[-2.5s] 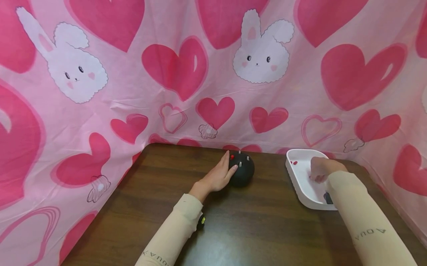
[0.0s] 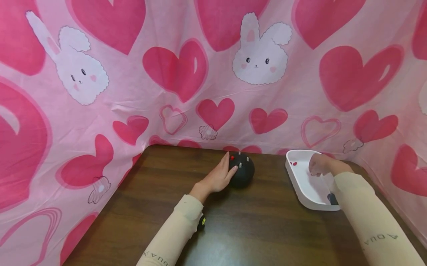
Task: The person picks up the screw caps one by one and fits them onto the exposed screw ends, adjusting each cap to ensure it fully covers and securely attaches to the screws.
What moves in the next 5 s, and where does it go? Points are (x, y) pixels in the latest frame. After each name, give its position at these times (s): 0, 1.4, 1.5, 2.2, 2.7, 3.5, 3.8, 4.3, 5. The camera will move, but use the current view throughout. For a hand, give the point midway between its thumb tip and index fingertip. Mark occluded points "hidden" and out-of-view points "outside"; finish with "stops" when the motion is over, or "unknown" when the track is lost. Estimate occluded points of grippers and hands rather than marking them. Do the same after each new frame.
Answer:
small red screw cap: hidden hidden hidden (310, 153) (309, 153) (299, 156) (295, 154) (289, 151) (285, 150)
right hand: (315, 174) (313, 164) (312, 163) (308, 160) (308, 160) (299, 157) (296, 155) (290, 152) (286, 151)

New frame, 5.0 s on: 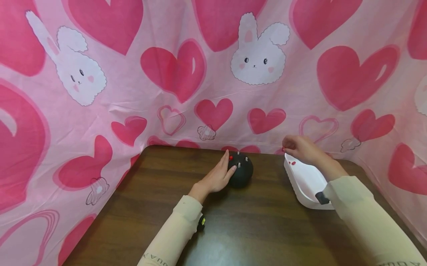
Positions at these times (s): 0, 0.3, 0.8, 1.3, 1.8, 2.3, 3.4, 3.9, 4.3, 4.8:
small red screw cap: (284, 150) (281, 149) (279, 149) (277, 149) (276, 148) (273, 147) (270, 147) (266, 146) (264, 145) (261, 145)
right hand: (285, 151) (283, 150) (280, 150) (278, 150) (278, 149) (274, 149) (270, 148) (267, 147) (264, 147) (260, 147)

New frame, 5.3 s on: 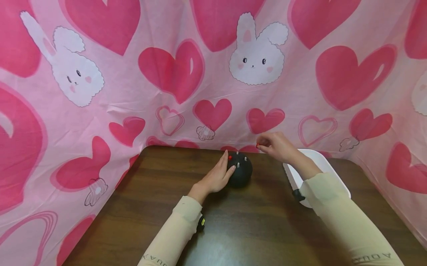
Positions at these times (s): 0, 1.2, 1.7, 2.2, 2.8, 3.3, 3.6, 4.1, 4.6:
small red screw cap: (257, 146) (252, 145) (249, 145) (247, 146) (244, 147) (240, 148) (238, 149) stops
right hand: (257, 147) (250, 147) (248, 147) (246, 147) (243, 148) (239, 149) (238, 150) stops

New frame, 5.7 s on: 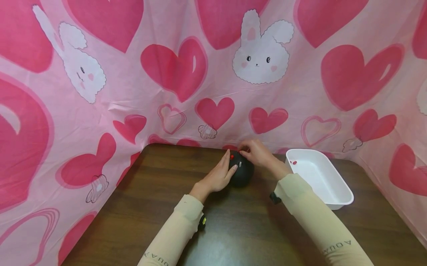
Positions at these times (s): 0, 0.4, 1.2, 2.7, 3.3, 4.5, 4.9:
right hand: (239, 152) (238, 152) (240, 152) (254, 153) (267, 150) (290, 150) (295, 149)

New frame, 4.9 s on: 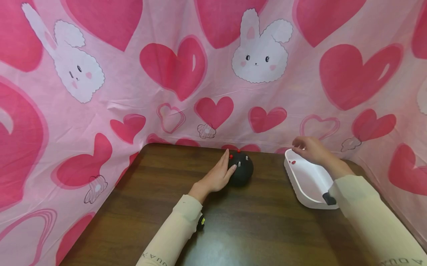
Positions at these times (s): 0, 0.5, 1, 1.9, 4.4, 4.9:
right hand: (294, 149) (301, 151) (303, 154) (297, 159) (294, 167) (294, 168)

